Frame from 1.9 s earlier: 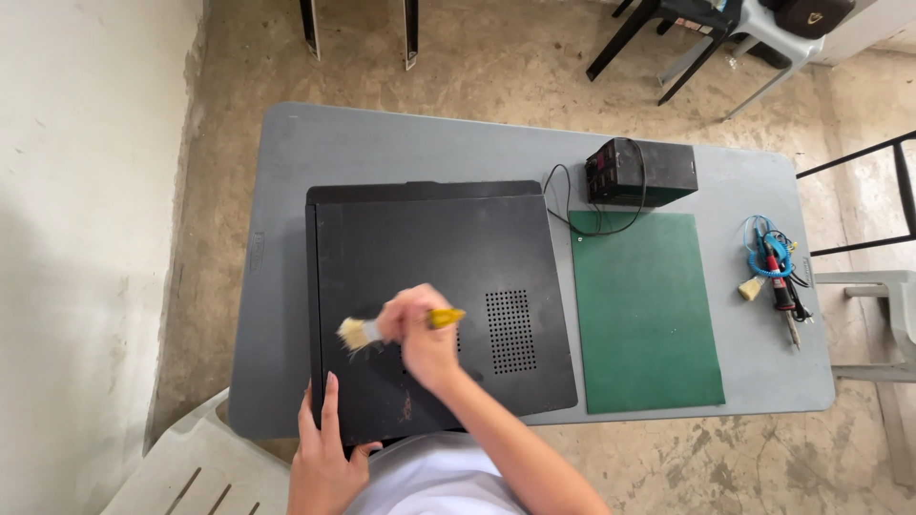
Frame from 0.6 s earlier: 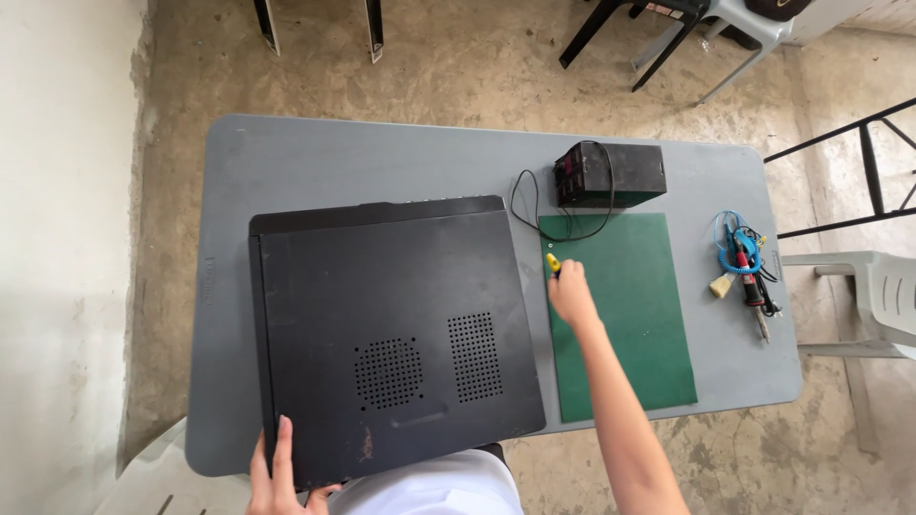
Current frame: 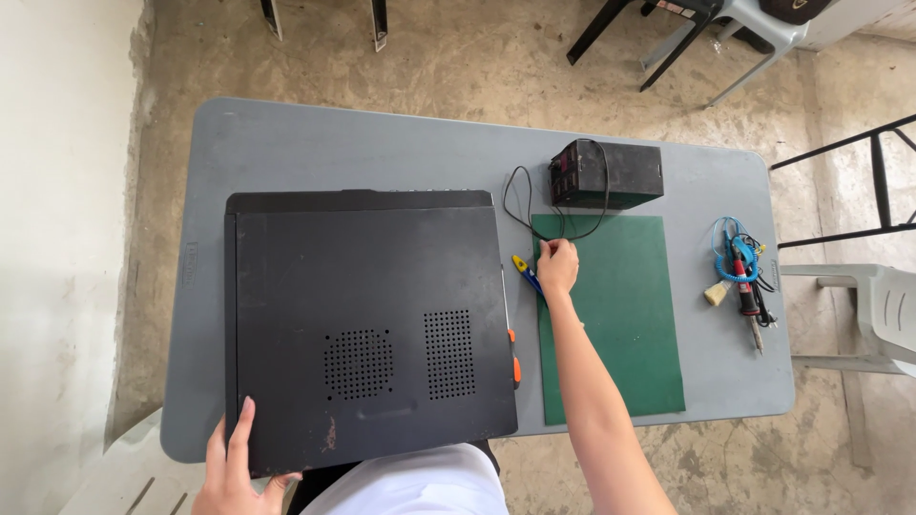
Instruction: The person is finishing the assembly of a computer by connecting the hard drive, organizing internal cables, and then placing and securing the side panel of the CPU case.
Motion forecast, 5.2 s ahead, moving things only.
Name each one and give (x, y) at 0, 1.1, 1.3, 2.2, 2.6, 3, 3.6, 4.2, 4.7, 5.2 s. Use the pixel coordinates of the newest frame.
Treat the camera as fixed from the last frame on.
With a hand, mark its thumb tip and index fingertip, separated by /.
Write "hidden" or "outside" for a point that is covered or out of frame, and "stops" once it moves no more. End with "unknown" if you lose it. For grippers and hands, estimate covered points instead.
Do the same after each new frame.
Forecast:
orange and black screwdriver: (515, 366) hidden hidden (468, 459) (464, 467) (455, 483) (459, 510) outside outside outside
small metal screw: (544, 245) (357, 443) (358, 438) (366, 416) (374, 433) (387, 453) (434, 472) (498, 456) (495, 457) (486, 450)
left hand: (304, 463)/(249, 403) (375, 400)/(382, 411) (379, 401)/(381, 405) (383, 386)/(379, 374) (393, 397)/(395, 385) (406, 417)/(418, 394) (455, 494)/(470, 437) (451, 374)/(435, 322) (418, 240)/(398, 184) (415, 239)/(395, 186)
right hand: (545, 241)/(546, 248) (523, 361)/(526, 344) (529, 346)/(512, 345) (473, 492)/(483, 461) (462, 503)/(475, 469) outside/(450, 495) outside outside outside outside

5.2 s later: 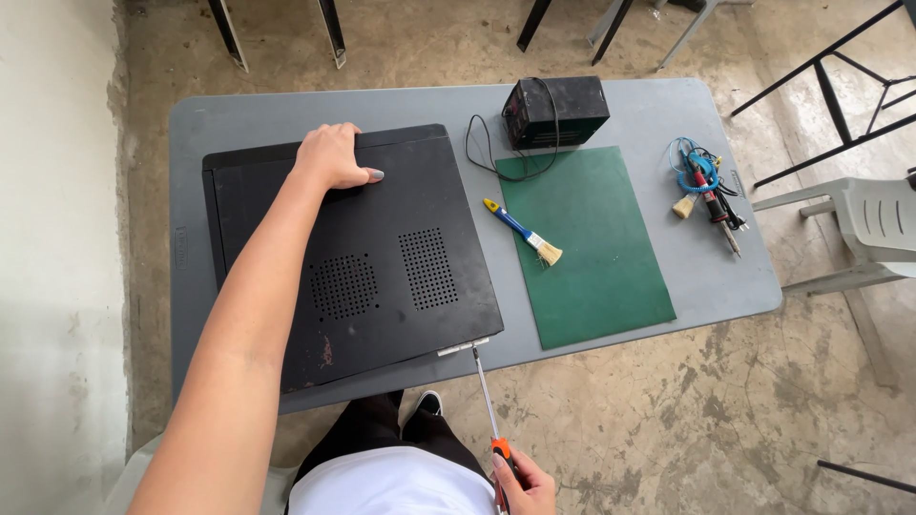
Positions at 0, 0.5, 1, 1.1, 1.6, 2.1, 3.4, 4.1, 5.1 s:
right hand: (496, 458)/(495, 445) (492, 469)/(504, 466) (485, 466)/(496, 468) (502, 456)/(491, 480) (498, 458)/(496, 464) (498, 458)/(503, 461) (515, 444)/(496, 461) (516, 437)/(485, 464) (483, 457)/(497, 454)

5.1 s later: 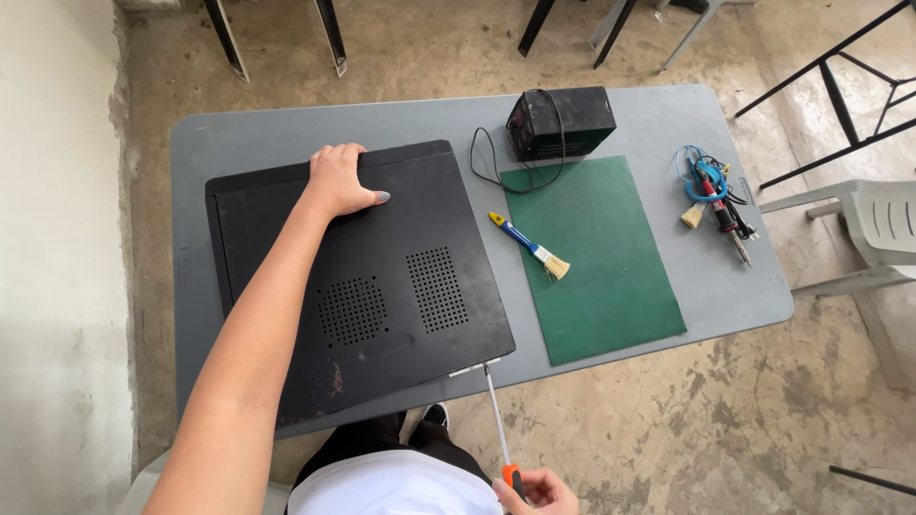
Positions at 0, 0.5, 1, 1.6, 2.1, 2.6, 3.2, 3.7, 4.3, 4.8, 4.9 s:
orange and black screwdriver: (507, 461) (512, 457) (512, 456) (518, 460) (513, 457) (501, 464) (493, 465) (499, 457) (482, 453) (483, 449) (471, 449)
right hand: (494, 482)/(507, 477) (516, 473)/(506, 476) (517, 450)/(487, 483) (525, 462)/(500, 481) (527, 452)/(505, 470) (503, 465)/(515, 463) (500, 458)/(517, 459) (516, 457)/(517, 453) (508, 446)/(482, 445) (512, 455)/(503, 454) (510, 449)/(497, 456)

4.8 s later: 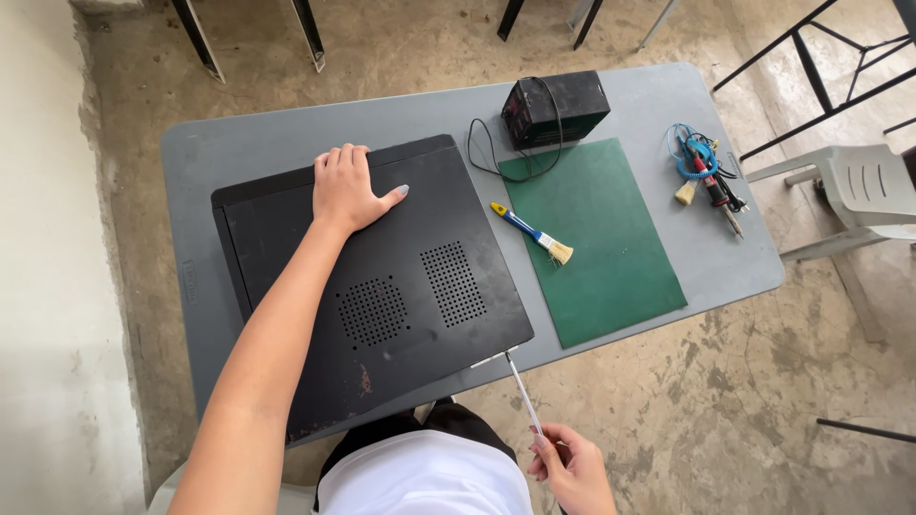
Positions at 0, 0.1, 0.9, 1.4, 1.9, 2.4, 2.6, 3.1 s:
blue and yellow paintbrush: (532, 233) (532, 233) (532, 233) (532, 233) (538, 231) (440, 290) (360, 332) (470, 238)
orange and black screwdriver: (542, 436) (532, 437) (593, 379) (526, 254) (500, 267) stops
left hand: (405, 190)/(366, 156) (405, 190)/(365, 156) (401, 176)/(367, 156) (389, 174)/(369, 157) (346, 175)/(356, 150) (265, 228)/(250, 197) (264, 229)/(249, 199) (232, 223)/(207, 206)
right hand: (538, 437)/(529, 437) (535, 432)/(523, 440) (586, 378)/(568, 379) (526, 290)/(530, 279) (549, 254)/(561, 250) (374, 294)/(390, 292) (328, 339)/(347, 339) (451, 230)/(463, 243)

